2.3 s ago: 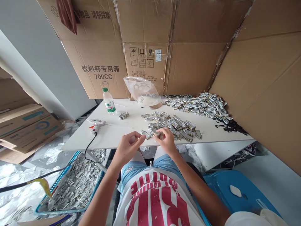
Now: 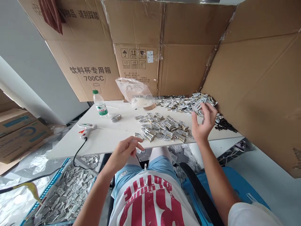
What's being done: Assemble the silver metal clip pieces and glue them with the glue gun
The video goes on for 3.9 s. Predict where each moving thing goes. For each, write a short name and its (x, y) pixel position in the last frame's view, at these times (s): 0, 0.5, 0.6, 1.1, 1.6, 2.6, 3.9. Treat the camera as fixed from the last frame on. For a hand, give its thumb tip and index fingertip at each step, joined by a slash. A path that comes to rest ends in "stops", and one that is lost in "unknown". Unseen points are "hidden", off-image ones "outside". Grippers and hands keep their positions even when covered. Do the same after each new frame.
silver metal clip piece: (199, 108) (159, 137) (156, 139) (147, 148) (146, 148) (143, 150) (137, 137)
left hand: (139, 140)/(144, 143) (146, 145)/(142, 158) (148, 147)/(142, 160) (150, 151)/(143, 163) (150, 151)/(142, 163) (149, 150)/(138, 157) (109, 129)/(117, 137)
right hand: (194, 113)/(200, 103) (163, 135)/(165, 125) (158, 137)/(158, 129) (152, 143)/(149, 140) (151, 142)/(148, 142) (148, 150)/(148, 146) (139, 142)/(139, 143)

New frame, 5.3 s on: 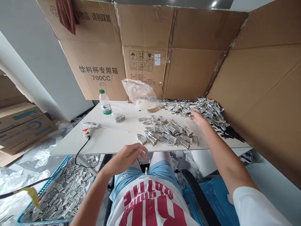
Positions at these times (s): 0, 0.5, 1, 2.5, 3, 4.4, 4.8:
silver metal clip piece: hidden (197, 113) (205, 123) (154, 154) (152, 159) (141, 138) (142, 138)
left hand: (144, 149)/(147, 154) (144, 151)/(147, 156) (146, 153)/(143, 160) (154, 155)/(142, 163) (157, 164)/(141, 165) (106, 127)/(116, 136) (112, 129)/(121, 138)
right hand: (191, 110)/(192, 110) (195, 109)/(196, 109) (200, 119)/(203, 122) (159, 151)/(154, 148) (155, 153)/(156, 150) (141, 142)/(143, 145) (142, 142)/(143, 144)

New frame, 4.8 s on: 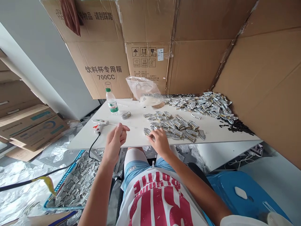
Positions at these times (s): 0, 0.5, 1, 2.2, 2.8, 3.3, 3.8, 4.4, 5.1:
silver metal clip piece: (196, 116) hidden hidden (168, 142) (166, 144) (166, 144) (166, 143) (164, 150) (162, 148)
left hand: (121, 123)/(129, 131) (128, 132)/(133, 133) (148, 136)/(153, 140) (162, 145)/(161, 161) (161, 147)/(160, 161) (162, 145)/(158, 159) (161, 146)/(152, 148) (164, 155)/(150, 159) (162, 152)/(153, 157)
right hand: (148, 136)/(149, 138) (192, 115)/(190, 116) unknown

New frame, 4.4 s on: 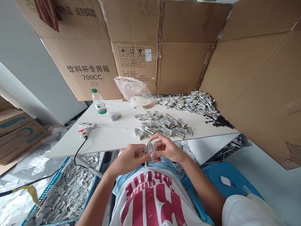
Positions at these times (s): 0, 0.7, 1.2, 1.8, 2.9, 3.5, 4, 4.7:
silver metal clip piece: (150, 150) (147, 148) (147, 145) (146, 150) (140, 142) (156, 134) (139, 132) (138, 132)
left hand: (153, 155)/(140, 160) (151, 153)/(143, 158) (151, 150)/(140, 156) (150, 151)/(145, 154) (145, 142)/(142, 147) (124, 129)/(128, 137) (124, 130)/(124, 139) (121, 131)/(123, 135)
right hand: (151, 158)/(149, 144) (150, 147)/(146, 141) (150, 144)/(148, 140) (147, 148)/(145, 146) (147, 150)/(143, 147) (152, 135)/(152, 133) (138, 135)/(140, 135) (148, 129)/(150, 126)

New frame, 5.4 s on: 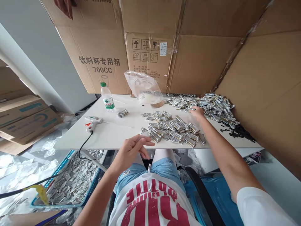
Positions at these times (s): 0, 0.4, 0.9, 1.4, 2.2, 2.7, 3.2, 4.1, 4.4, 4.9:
silver metal clip piece: hidden hidden (196, 108) (196, 135) (163, 152) (160, 153) (159, 153) (134, 134) stops
left hand: (147, 138)/(152, 141) (149, 140)/(152, 147) (150, 142)/(152, 149) (163, 156)/(162, 163) (163, 158)/(151, 166) (162, 157)/(145, 165) (160, 158)/(151, 161) (136, 138)/(131, 146) (133, 138)/(130, 145) (135, 137)/(132, 140)

